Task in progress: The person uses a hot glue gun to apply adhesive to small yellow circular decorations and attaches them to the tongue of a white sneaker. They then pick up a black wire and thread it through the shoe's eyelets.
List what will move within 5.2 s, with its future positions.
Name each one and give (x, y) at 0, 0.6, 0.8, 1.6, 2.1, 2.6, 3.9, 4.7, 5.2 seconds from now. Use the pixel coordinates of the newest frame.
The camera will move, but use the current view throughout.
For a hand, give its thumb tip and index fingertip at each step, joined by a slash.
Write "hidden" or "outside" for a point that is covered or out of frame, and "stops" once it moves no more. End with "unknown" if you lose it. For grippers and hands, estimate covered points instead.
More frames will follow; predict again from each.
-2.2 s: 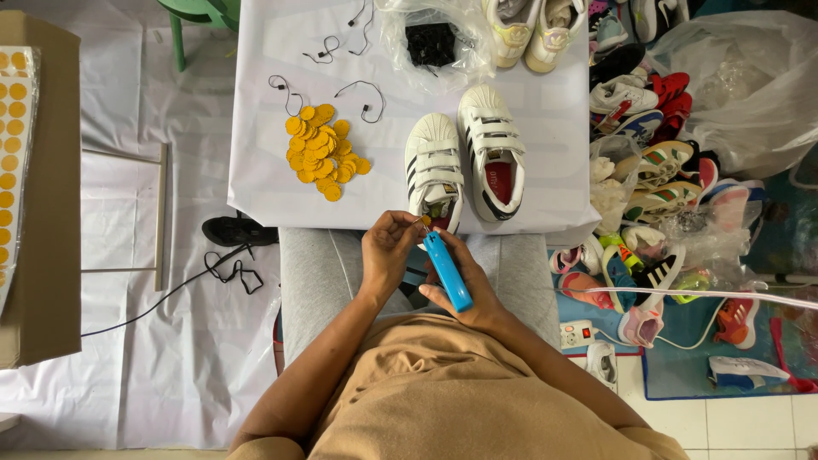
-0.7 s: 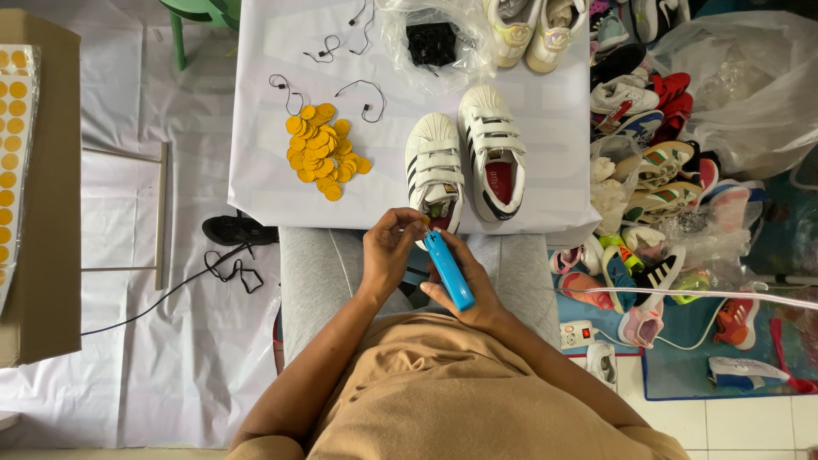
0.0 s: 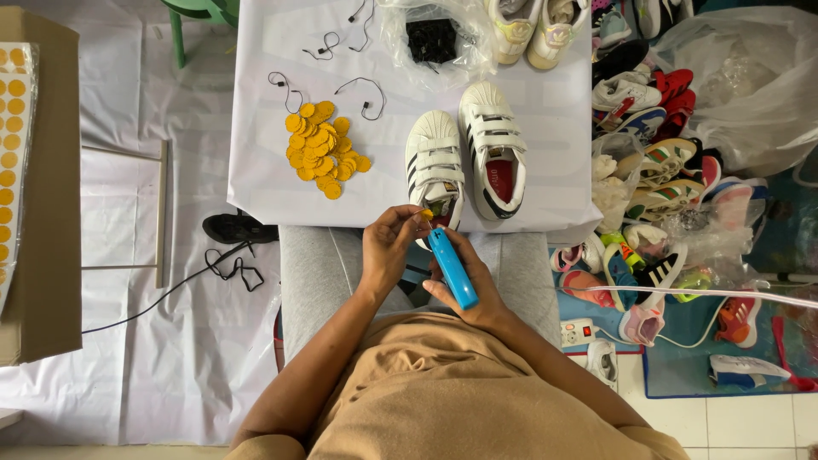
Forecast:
right hand: (428, 284)/(441, 230) (427, 286)/(439, 230) (428, 286)/(439, 229) (427, 287)/(440, 229) (424, 289)/(442, 223) (424, 287)/(435, 222) (430, 281)/(442, 218) (434, 278)/(448, 217) (438, 272)/(459, 212)

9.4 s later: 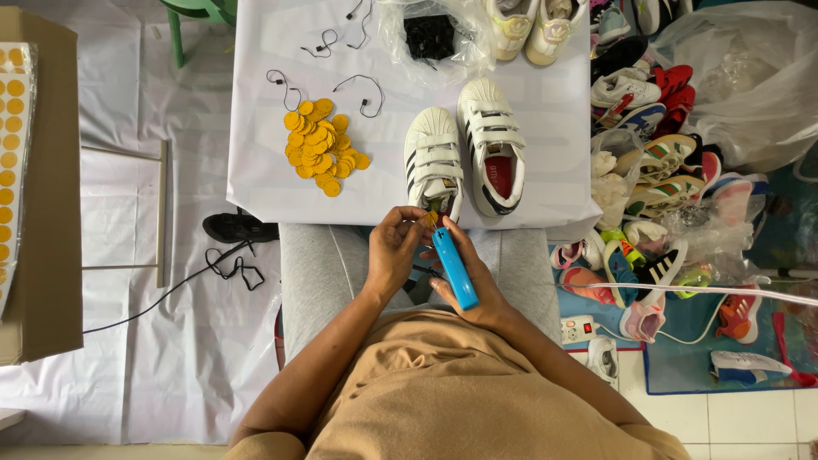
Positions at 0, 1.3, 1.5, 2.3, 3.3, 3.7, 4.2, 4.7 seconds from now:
small yellow round tag: (429, 218) (435, 212) (436, 211) (439, 214) (437, 217) (445, 206) (450, 203) (452, 204)
left hand: (424, 221)/(426, 215) (429, 217)/(428, 207) (428, 215)/(427, 207) (431, 217)/(430, 212) (428, 220)/(428, 215) (436, 212)/(438, 208) (442, 207)/(442, 201) (444, 206)/(444, 202)
right hand: (432, 278)/(447, 216) (435, 275)/(452, 213) (434, 275)/(451, 214) (436, 274)/(454, 216) (434, 277)/(449, 217) (439, 272)/(461, 211) (442, 269)/(468, 207) (441, 269)/(471, 208)

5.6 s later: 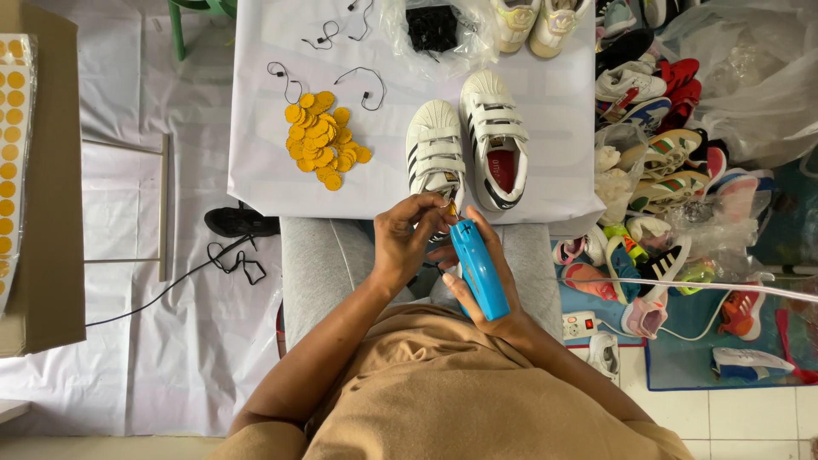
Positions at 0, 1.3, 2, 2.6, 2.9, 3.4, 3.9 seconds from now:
blue stapler-like tool: (479, 270) (472, 264) (463, 270) stops
left hand: (443, 209)/(448, 204) (437, 210)/(439, 206) (428, 214)/(433, 208) (431, 222)/(437, 213) (427, 222)/(434, 213) (436, 217)/(441, 210) (433, 212)/(438, 210)
right hand: (447, 271)/(472, 205) (451, 270)/(472, 206) (437, 276)/(458, 214) stops

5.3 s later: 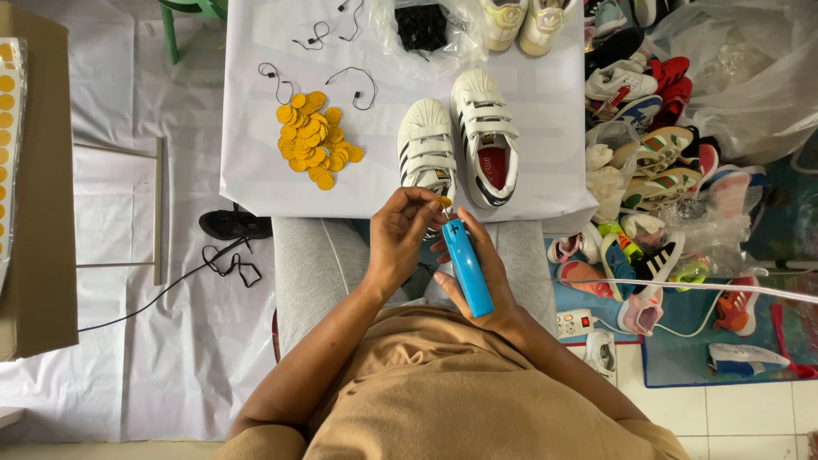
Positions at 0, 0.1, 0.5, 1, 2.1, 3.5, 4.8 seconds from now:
small yellow round tag: (444, 202) (443, 201) (441, 204) (439, 206) hidden (432, 203) (410, 195)
left hand: (434, 203)/(436, 197) (434, 203)/(436, 198) (433, 206)/(434, 201) (429, 209)/(435, 200) (445, 217)/(449, 210) (424, 202)/(423, 199) (403, 195)/(405, 191)
right hand: (439, 272)/(463, 210) (437, 273)/(462, 210) (437, 271)/(462, 205) (434, 273)/(460, 208) (448, 267)/(477, 205) (432, 278)/(456, 213) (428, 288)/(446, 219)

